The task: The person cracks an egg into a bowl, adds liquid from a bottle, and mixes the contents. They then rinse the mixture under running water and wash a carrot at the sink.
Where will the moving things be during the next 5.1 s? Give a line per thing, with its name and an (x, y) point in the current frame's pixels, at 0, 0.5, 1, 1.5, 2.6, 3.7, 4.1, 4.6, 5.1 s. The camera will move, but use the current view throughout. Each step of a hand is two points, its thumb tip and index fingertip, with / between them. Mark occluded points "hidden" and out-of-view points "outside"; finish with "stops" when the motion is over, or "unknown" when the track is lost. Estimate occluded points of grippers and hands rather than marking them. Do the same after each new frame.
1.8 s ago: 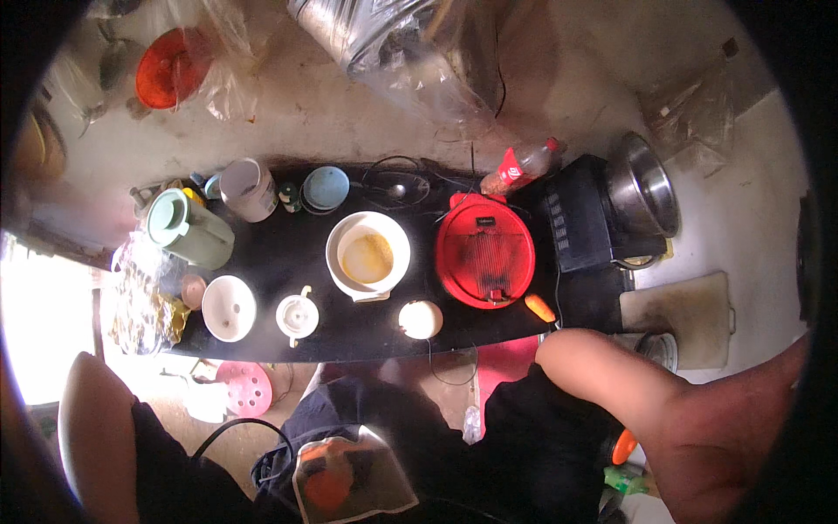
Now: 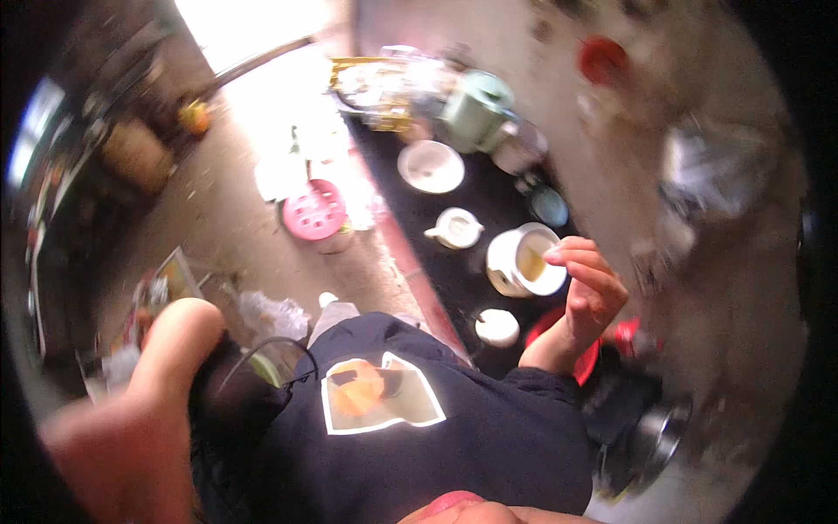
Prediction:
orange carrot: hidden (149, 340) (149, 340) (149, 340) (164, 346) (109, 299) (67, 208) (67, 163) (58, 156)
right hand: (573, 305)/(564, 263) (244, 215)/(228, 229) (187, 210)/(188, 210) (157, 188)/(158, 188) (160, 208)/(161, 212) (120, 234)/(127, 236) (72, 209)/(77, 221) (74, 167)/(77, 171) (86, 146)/(87, 148)

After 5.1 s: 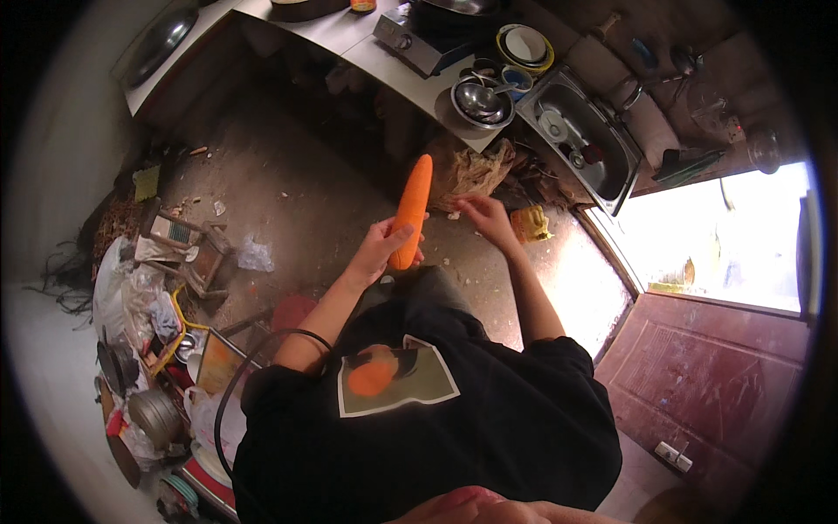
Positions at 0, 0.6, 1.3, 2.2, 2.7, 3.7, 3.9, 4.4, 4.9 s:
orange carrot: (411, 212) (484, 87) (474, 82) (561, 104) (611, 112) (618, 114) stops
small white-handled knife: hidden hidden (498, 104) (569, 130) (586, 128) (593, 134) stops
left hand: (409, 224)/(423, 218) (465, 127)/(464, 132) (470, 128)/(453, 116) (552, 138)/(542, 116) (587, 143)/(576, 133) (596, 141)/(588, 131) stops
right hand: (461, 203)/(456, 200) (508, 88)/(508, 84) (506, 101)/(505, 100) (590, 119)/(588, 120) (616, 146)/(613, 144) (595, 129)/(585, 130) (591, 130)/(582, 131) (601, 135)/(596, 135) (593, 127)/(586, 128)

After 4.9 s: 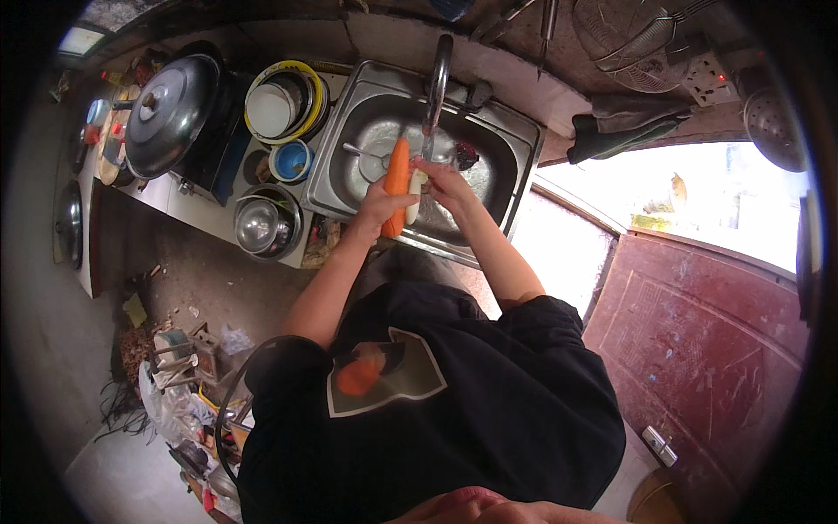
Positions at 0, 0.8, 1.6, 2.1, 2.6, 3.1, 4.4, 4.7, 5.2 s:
orange carrot: (395, 187) (386, 191) (387, 194) (392, 187) (396, 186) (396, 188) (404, 192) (393, 182) (393, 170)
small white-handled knife: (419, 172) (410, 173) (408, 176) (414, 172) (417, 173) (419, 172) (414, 170) (407, 162) (409, 153)
dark steel wool scrubber: (463, 156) (463, 156) (460, 165) (461, 157) (427, 162) (431, 153) (472, 143) (432, 161) (428, 150)
left hand: (417, 196)/(412, 175) (408, 196)/(407, 178) (409, 197)/(406, 181) (413, 191)/(411, 175) (416, 192)/(414, 174) (417, 194)/(414, 174) (401, 199)/(408, 171) (390, 178)/(406, 161) (391, 165)/(404, 150)
right hand: (417, 158)/(408, 164) (464, 157)/(464, 149) (458, 169)/(460, 162) (461, 162)/(467, 151) (432, 170)/(425, 153) (435, 166)/(428, 150) (466, 149)/(470, 131) (446, 168)/(440, 147) (434, 164)/(426, 146)

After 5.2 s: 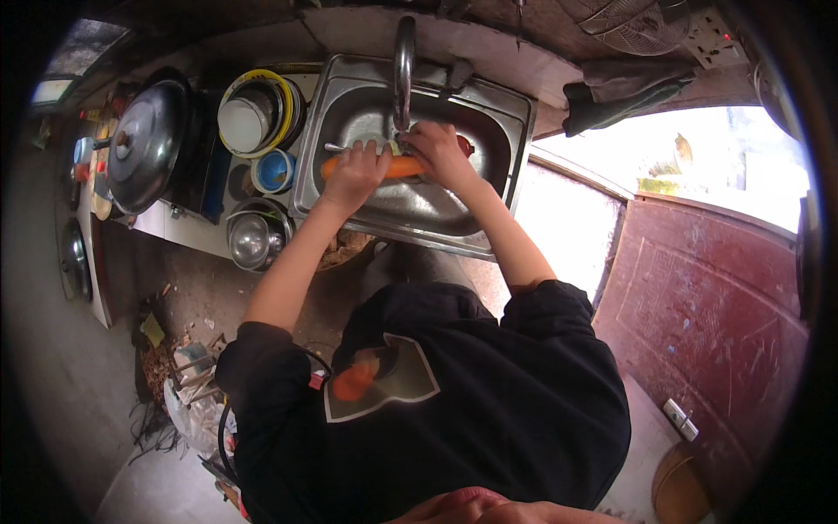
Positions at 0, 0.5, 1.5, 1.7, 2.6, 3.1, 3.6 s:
orange carrot: (376, 168) (369, 173) (383, 171) (382, 177) (352, 197) (336, 227) (390, 266)
small white-handled knife: (390, 148) (383, 152) (396, 152) (404, 156) (376, 176) (362, 202) (420, 244)
dark steel wool scrubber: (410, 141) (456, 130) (454, 148) stops
faucet handle: (458, 75) (458, 75) (458, 75) (458, 75) (458, 75) (458, 78) (458, 102)
left hand: (373, 162)/(383, 145) (363, 169)/(372, 151) (375, 180)/(374, 165) (401, 183)/(398, 165) (372, 199)/(374, 188) (357, 232)/(359, 210) (417, 275)/(419, 249)
right hand: (418, 155)/(407, 138) (449, 136)/(449, 118) (415, 152)/(399, 154) (406, 151)/(389, 158) (444, 119)/(441, 103) (456, 106)/(451, 82) (469, 181)/(461, 174)

